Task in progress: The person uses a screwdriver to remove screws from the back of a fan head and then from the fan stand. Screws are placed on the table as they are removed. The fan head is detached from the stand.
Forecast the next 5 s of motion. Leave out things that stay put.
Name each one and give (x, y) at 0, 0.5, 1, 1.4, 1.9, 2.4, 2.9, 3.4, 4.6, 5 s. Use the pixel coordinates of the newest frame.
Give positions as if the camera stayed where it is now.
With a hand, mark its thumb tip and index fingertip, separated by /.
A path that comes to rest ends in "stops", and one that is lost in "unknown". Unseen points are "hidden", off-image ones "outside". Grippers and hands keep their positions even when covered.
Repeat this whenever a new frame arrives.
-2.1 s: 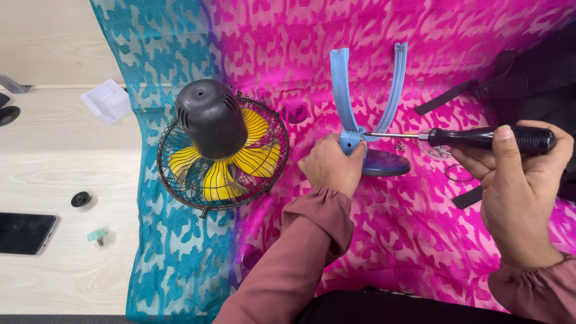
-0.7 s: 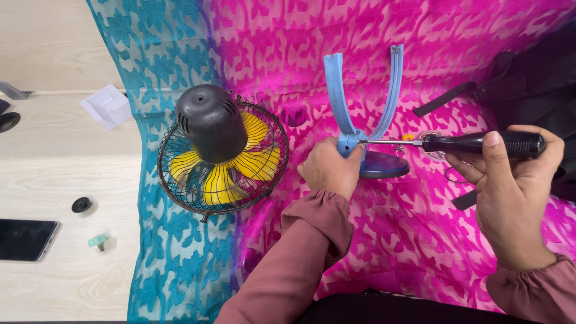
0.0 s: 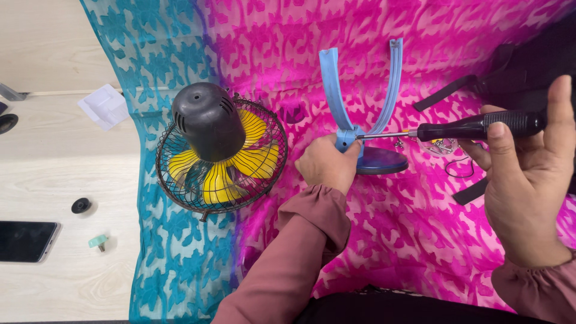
black-handled screwdriver: (452, 130) (449, 130) (449, 133) (447, 129) (444, 131) (443, 131) (446, 133) (449, 134) (456, 144) (452, 157)
blue fan stand with U-shaped bracket: (348, 140) (348, 141) (347, 144) (348, 145) (346, 146) (346, 147) (347, 148) (351, 150) (350, 147) (344, 157)
left hand: (360, 141)/(350, 145) (359, 143)/(345, 148) (358, 145)/(346, 148) (358, 148)/(347, 148) (357, 152)/(349, 149) (357, 153)/(345, 156) (358, 155)/(344, 159) (361, 158)/(346, 155) (360, 153)/(348, 152) (352, 162)/(338, 152)
right hand: (499, 134)/(557, 86) (508, 131)/(534, 91) (522, 134)/(531, 94) (517, 127)/(535, 84) (519, 127)/(536, 87) (510, 126)/(533, 87) (515, 126)/(531, 90) (522, 127)/(512, 107) (489, 136)/(531, 113) (484, 151)/(518, 137)

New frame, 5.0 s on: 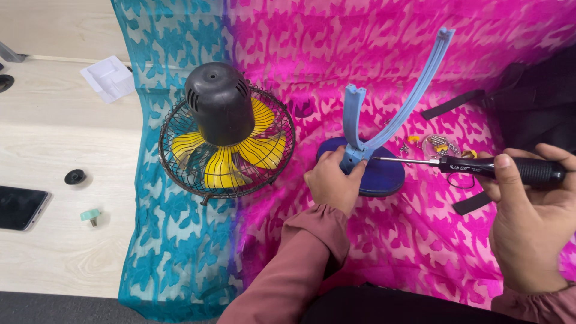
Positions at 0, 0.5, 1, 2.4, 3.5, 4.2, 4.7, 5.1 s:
black-handled screwdriver: (470, 166) (453, 178) (442, 190) (470, 157) (478, 150) (462, 147) (464, 140) (463, 141)
blue fan stand with U-shaped bracket: (356, 157) (357, 168) (355, 170) (366, 138) (369, 141) (361, 140) stops
left hand: (364, 162)/(350, 151) (359, 184)/(346, 172) (358, 185)/(335, 167) (376, 141)/(368, 143) (373, 149)/(365, 139) (367, 146)/(350, 127) (368, 148)/(353, 132) (367, 149)/(355, 134)
right hand: (505, 162)/(540, 152) (478, 176)/(515, 176) (466, 189)/(498, 190) (511, 160)/(537, 150) (531, 157)/(573, 126) (532, 153)/(563, 115) (536, 147)/(566, 114) (539, 157)/(559, 123)

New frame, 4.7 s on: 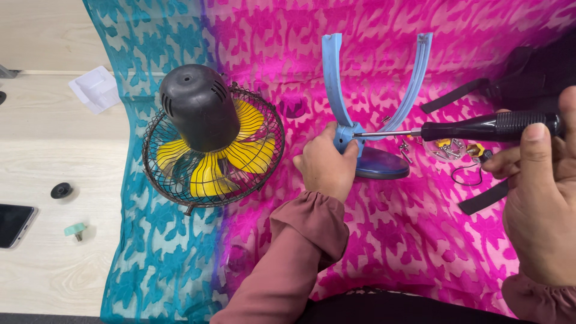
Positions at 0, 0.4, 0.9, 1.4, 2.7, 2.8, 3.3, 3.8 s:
black-handled screwdriver: (457, 130) (457, 131) (458, 136) (456, 140) (421, 176) (422, 176) (418, 175) (405, 181)
blue fan stand with U-shaped bracket: (348, 138) (349, 138) (350, 140) (351, 145) (338, 150) (338, 149) (339, 139) (332, 139)
left hand: (356, 144)/(341, 127) (356, 145)/(342, 130) (356, 148)/(343, 135) (356, 154)/(339, 134) (341, 159)/(325, 135) (339, 160)/(321, 139) (319, 153)/(326, 142) (309, 168)/(320, 160)
right hand: (538, 132)/(570, 94) (542, 143)/(563, 105) (537, 151)/(561, 111) (530, 150)/(553, 117) (462, 190)/(470, 172) (460, 191)/(466, 173) (453, 198)/(461, 184) (437, 211)/(447, 195)

